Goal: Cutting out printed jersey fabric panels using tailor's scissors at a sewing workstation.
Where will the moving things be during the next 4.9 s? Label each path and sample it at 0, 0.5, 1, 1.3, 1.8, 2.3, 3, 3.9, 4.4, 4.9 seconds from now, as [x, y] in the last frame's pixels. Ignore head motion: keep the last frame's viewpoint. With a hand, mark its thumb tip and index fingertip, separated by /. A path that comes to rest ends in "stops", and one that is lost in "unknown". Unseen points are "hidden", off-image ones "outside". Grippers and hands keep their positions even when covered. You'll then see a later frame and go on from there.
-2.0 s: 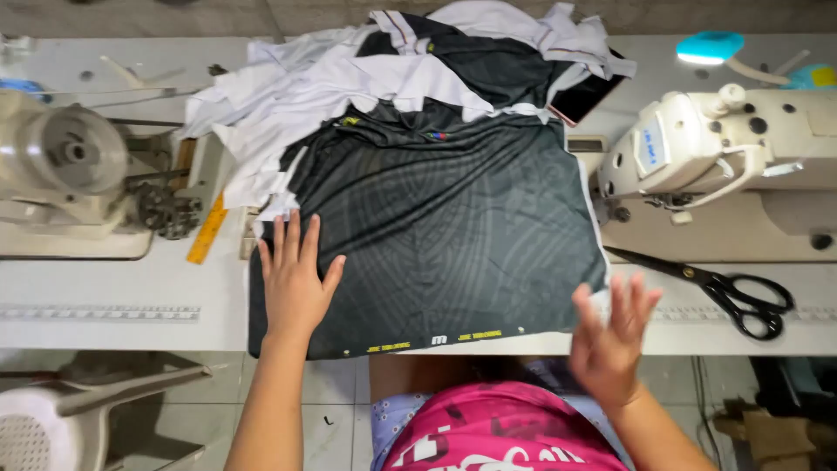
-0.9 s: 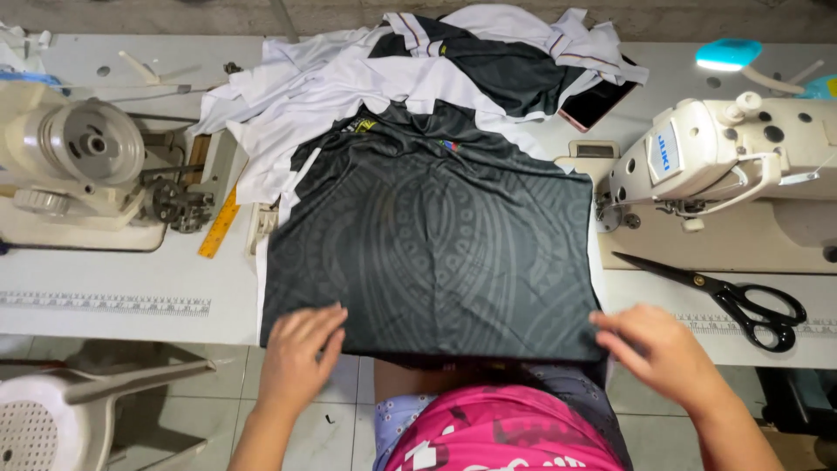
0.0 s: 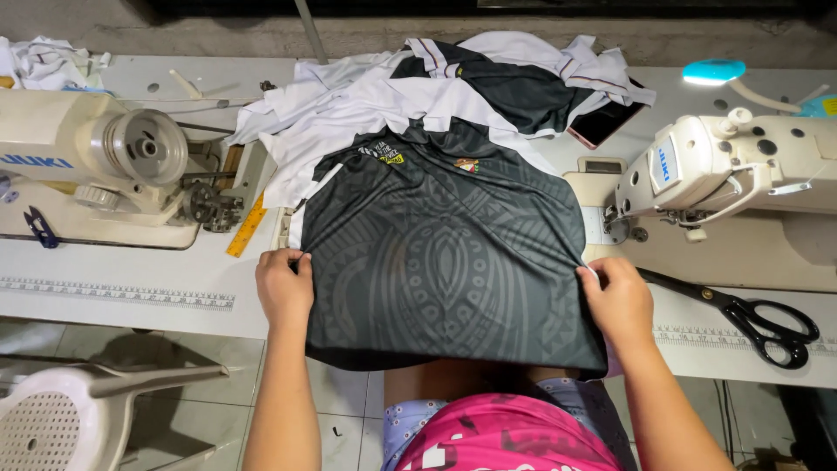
black and white printed jersey panel: [447, 255] [442, 249] [431, 254] [418, 254] [451, 166] [493, 150] [377, 233] [398, 264] [392, 325] [374, 352]
left hand: [303, 255]/[297, 255] [289, 266]/[277, 232] [238, 251]/[234, 234] [229, 192]/[225, 168] [134, 4]/outside outside [418, 157]/[458, 97] [304, 308]/[295, 311] outside [14, 158]/[30, 131]
right hand: [582, 271]/[592, 269] [597, 283]/[592, 252] [621, 255]/[618, 235] [618, 245]/[608, 228] [769, 170]/[793, 138] unknown

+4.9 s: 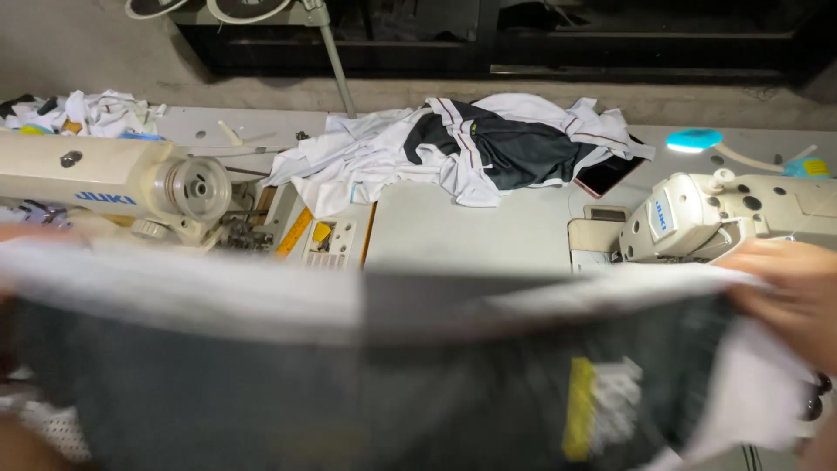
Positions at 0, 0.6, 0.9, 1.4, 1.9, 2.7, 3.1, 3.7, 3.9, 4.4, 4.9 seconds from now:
black and white printed jersey panel: [392, 373] [408, 286] [425, 249] [423, 248] [429, 247] [438, 254] [439, 255] [445, 256] [449, 259] [431, 268] [437, 272]
left hand: [109, 193]/[118, 171] [291, 183]/[286, 180] [366, 178]/[324, 132] [369, 221]/[357, 194] [362, 262]/[341, 234] [319, 304]/[298, 281] [335, 313]/[315, 288] [266, 321]/[268, 318] [247, 322]/[242, 325] [258, 314]/[254, 301] [276, 279]/[255, 272]
right hand: [726, 277]/[703, 278] [566, 205]/[562, 200] [530, 189]/[556, 145] [570, 269]/[568, 243] [617, 356]/[624, 335] [621, 320]/[638, 295] [738, 368]/[731, 341] [676, 320]/[670, 319] [686, 351]/[686, 352] [617, 332]/[637, 318] [651, 303]/[641, 298]

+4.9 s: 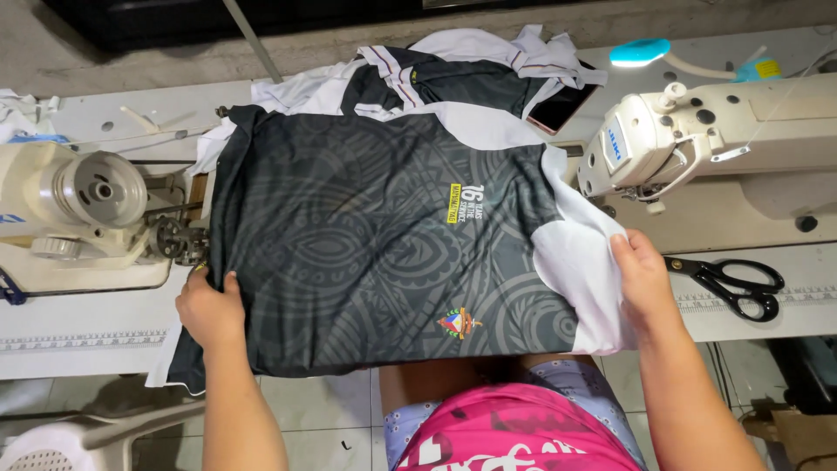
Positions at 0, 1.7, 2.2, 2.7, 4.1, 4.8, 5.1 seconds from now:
black and white printed jersey panel: [399, 242] [428, 265] [441, 276] [456, 289] [456, 272] stops
left hand: [228, 277]/[203, 273] [3, 325]/outside unknown

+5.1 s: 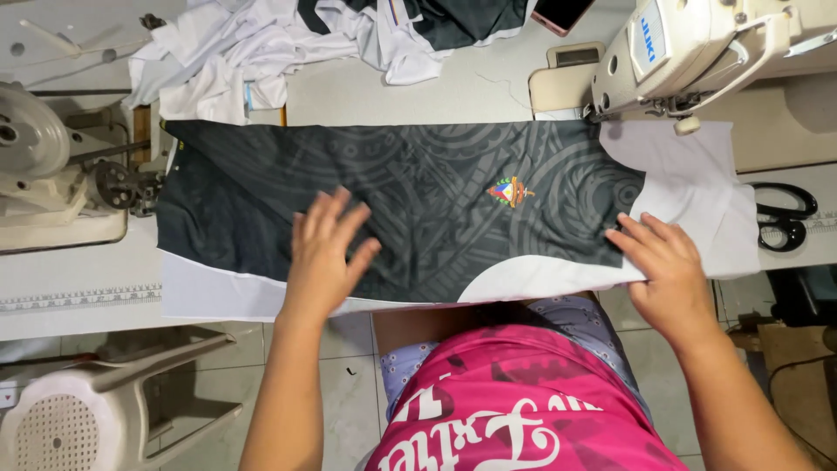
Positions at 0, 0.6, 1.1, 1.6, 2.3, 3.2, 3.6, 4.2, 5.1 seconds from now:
black and white printed jersey panel: [438, 209] [403, 217] [377, 203] [361, 197] [375, 210] [369, 209] [376, 211] [375, 205] [384, 206]
left hand: [375, 243]/[366, 209] [279, 210]/[246, 180] [260, 221]/[249, 205] [287, 283]/[291, 280] [310, 311]/[313, 304] [254, 287]/[266, 280] [285, 308]/[298, 300] [254, 244]/[258, 241] [292, 301]/[302, 293]
right hand: [647, 278]/[611, 234] [546, 281]/[509, 241] [537, 216]/[511, 181] [600, 174]/[572, 155] [626, 222]/[590, 212] [628, 217]/[591, 202] [620, 229]/[588, 213] [620, 186]/[603, 153] [649, 224]/[611, 194]

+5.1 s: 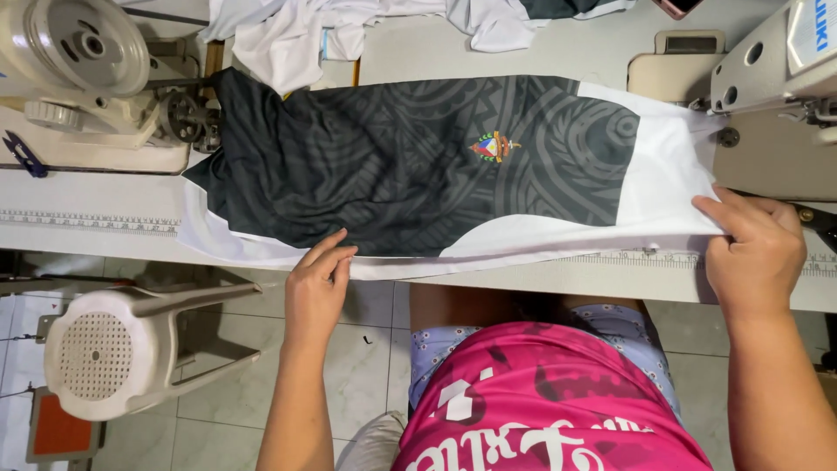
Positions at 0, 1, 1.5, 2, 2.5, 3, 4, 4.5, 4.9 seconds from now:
black and white printed jersey panel: [451, 177] [453, 173] [432, 198] [413, 207] [407, 206] [431, 211] [412, 202] [407, 194] [431, 178]
left hand: [344, 258]/[355, 252] [352, 230]/[359, 214] [371, 236]/[355, 192] [340, 244]/[322, 199] [399, 204]/[386, 157] [453, 180]/[443, 131] [384, 128]/[393, 96] [333, 102]/[331, 97] [463, 134]/[455, 87]
right hand: [739, 240]/[702, 200] [680, 261]/[662, 218] [645, 241]/[637, 232] [706, 157]/[696, 141] [574, 200]/[555, 180] [692, 198]/[694, 163] [579, 178]/[570, 140] [629, 127]/[627, 128] [526, 146]/[535, 103]

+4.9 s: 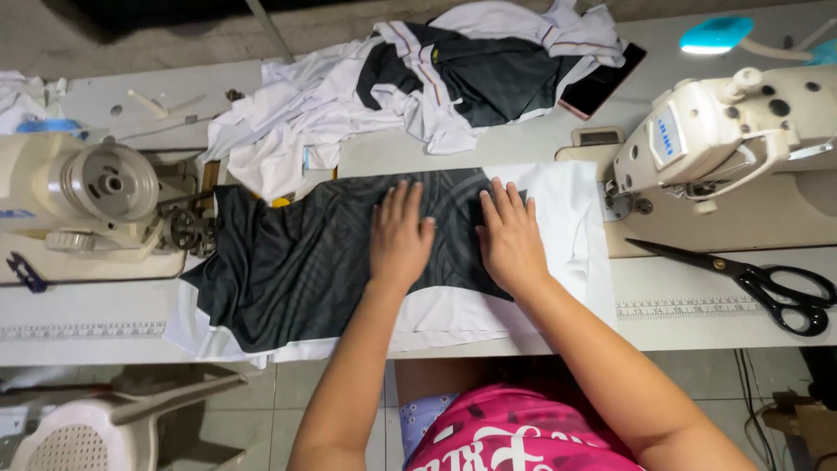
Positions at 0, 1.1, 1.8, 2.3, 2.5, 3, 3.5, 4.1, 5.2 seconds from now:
left hand: [429, 222]/[418, 186] [360, 318]/[356, 308] [332, 345]/[334, 347] [327, 344]/[325, 349] [328, 344]/[326, 349] [328, 348]/[326, 353] [330, 345]/[328, 343] [323, 336]/[321, 337] [327, 356]/[326, 360]
right hand: [483, 227]/[484, 194] [520, 242]/[523, 211] [558, 295]/[557, 289] [562, 297]/[560, 287] [563, 292]/[567, 288] [563, 293]/[564, 292] [566, 302]/[570, 293] [571, 295]/[573, 293] [578, 308]/[575, 307]

